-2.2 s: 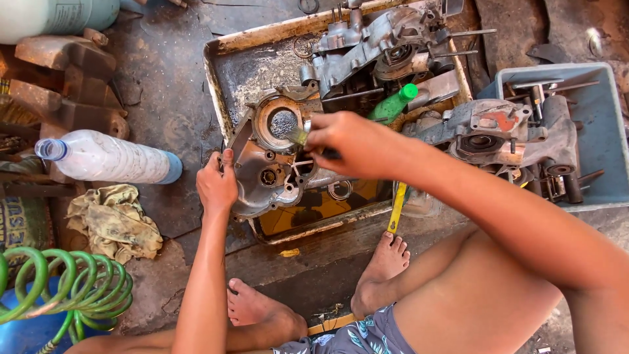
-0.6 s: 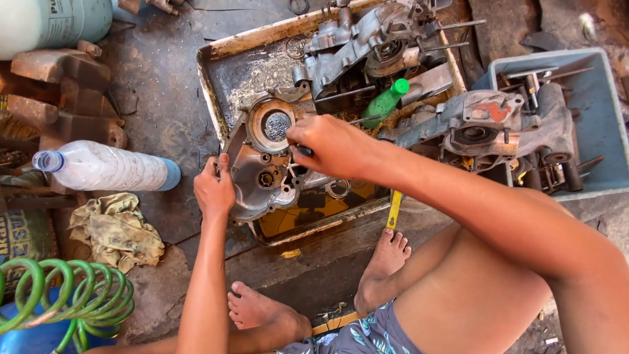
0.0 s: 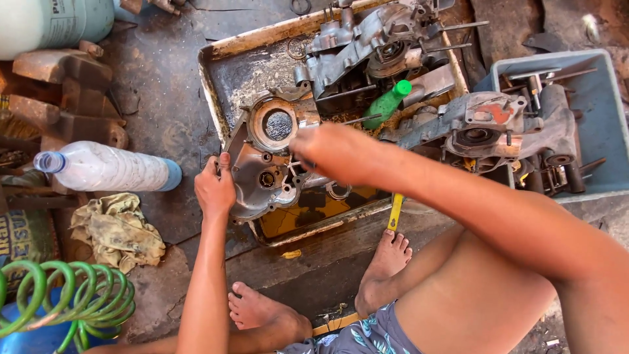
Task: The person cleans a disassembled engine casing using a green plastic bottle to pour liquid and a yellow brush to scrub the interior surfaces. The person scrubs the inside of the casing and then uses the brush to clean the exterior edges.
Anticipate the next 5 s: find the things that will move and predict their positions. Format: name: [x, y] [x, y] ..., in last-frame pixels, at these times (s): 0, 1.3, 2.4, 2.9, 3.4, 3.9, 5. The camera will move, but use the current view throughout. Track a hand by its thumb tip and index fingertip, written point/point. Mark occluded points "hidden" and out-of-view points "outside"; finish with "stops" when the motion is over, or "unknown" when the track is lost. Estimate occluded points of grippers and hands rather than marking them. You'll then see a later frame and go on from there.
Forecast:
small yellow brush with black handle: [302, 160] [295, 167] [293, 158] [290, 160] [287, 173] [296, 161] [294, 156]
right hand: [310, 160]/[304, 157] [308, 176]/[300, 173] [300, 162]/[296, 158] [284, 165]/[293, 149] [292, 176]/[297, 168] [296, 165]/[299, 167] [291, 175]/[295, 170]

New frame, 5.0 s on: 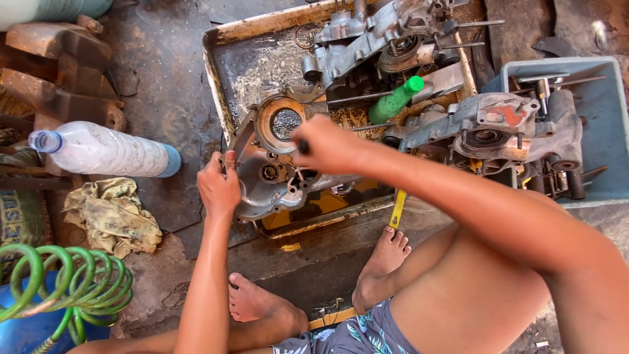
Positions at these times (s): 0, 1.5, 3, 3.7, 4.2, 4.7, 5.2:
small yellow brush with black handle: [302, 149] [306, 159] [290, 179] [354, 159] [373, 159] [368, 153] [365, 160]
right hand: [298, 170]/[302, 164] [304, 180]/[304, 182] [304, 183]/[305, 182] [349, 169]/[345, 164] [369, 168]/[365, 164] [371, 160]/[370, 155] [366, 171]/[368, 170]

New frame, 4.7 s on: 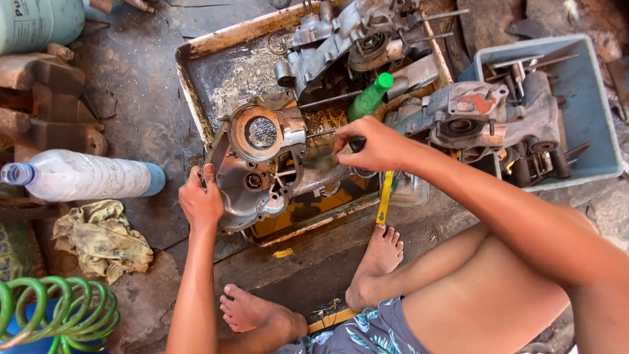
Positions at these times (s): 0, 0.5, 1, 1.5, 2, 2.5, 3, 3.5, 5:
small yellow brush with black handle: [342, 151] [340, 158] [348, 145] [338, 174] [336, 168] [317, 181] [326, 191] [324, 186] [256, 188]
right hand: [346, 158]/[344, 153] [342, 169]/[344, 168] [341, 155]/[351, 160] [335, 188]/[349, 186] [334, 179]/[345, 176] [325, 187]/[316, 188] [328, 192]/[327, 190] [334, 194]/[332, 191] [257, 213]/[259, 208]

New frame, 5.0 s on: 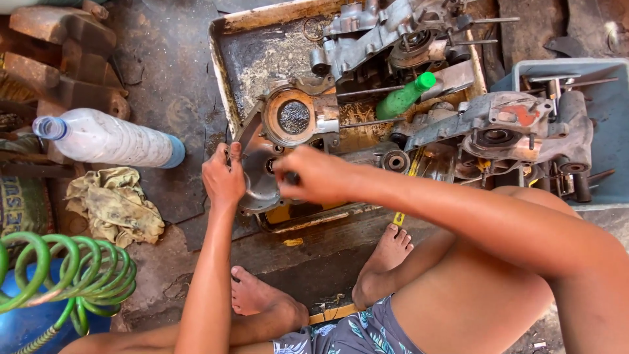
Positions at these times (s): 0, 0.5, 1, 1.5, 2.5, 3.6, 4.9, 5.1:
small yellow brush with black handle: [287, 176] [281, 180] [251, 170] [261, 173] [260, 171] [262, 161] [260, 169] [261, 173]
left hand: [237, 144]/[233, 161] [235, 148]/[237, 159] [234, 151]/[237, 164] [235, 149]/[238, 162] [235, 147]/[240, 159] [232, 146]/[235, 147] stops
right hand: [285, 201]/[287, 197] [274, 193]/[281, 190] [247, 189]/[256, 191] [267, 188]/[269, 186] [264, 182]/[269, 182] [252, 179]/[250, 170] [255, 192]/[258, 189] [259, 189]/[260, 186]

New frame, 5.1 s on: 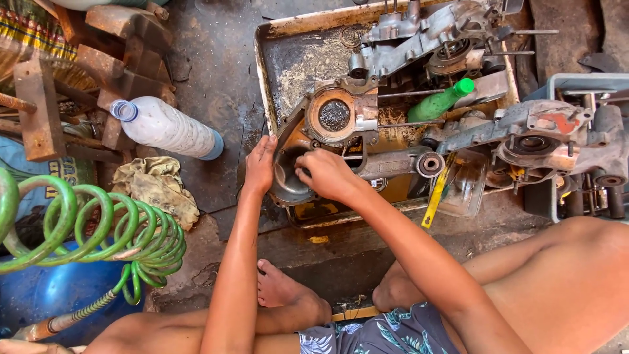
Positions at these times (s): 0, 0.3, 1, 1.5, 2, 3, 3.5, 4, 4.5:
small yellow brush with black handle: [301, 166] [299, 164] [289, 161] [289, 154] [290, 154] [290, 156] [288, 156] [290, 154] [286, 158]
right hand: [298, 181]/[299, 179] [294, 168]/[293, 169] [295, 170]/[302, 168] [289, 167]/[296, 163] [290, 168]/[298, 167] [292, 170]/[298, 167] [292, 170]/[298, 168] [296, 170]/[299, 168] [298, 168]/[300, 169]

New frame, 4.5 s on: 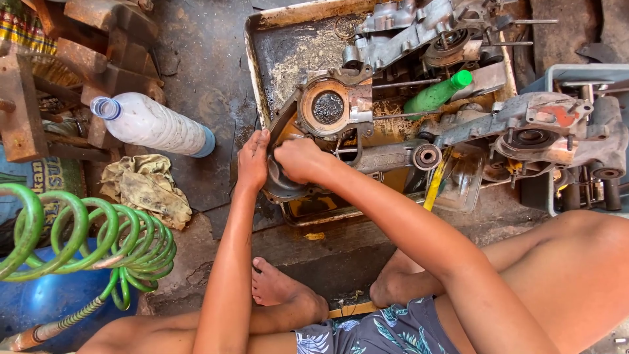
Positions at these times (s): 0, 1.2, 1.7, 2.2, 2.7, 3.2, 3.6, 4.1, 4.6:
small yellow brush with black handle: [278, 155] [277, 158] [299, 141] [299, 149] [290, 144] [288, 135] [287, 145] [291, 140] [295, 150]
left hand: [266, 133]/[270, 143] [265, 133]/[270, 147] [262, 129]/[270, 138] [259, 134]/[268, 136] [260, 131]/[266, 129] stops
right hand: [290, 165]/[293, 166] [288, 170]/[291, 170] [292, 148]/[291, 142] [294, 159]/[296, 144] [286, 157]/[289, 142] [280, 156]/[283, 136] [279, 160]/[281, 140] [281, 159]/[282, 141] [287, 163]/[287, 154]

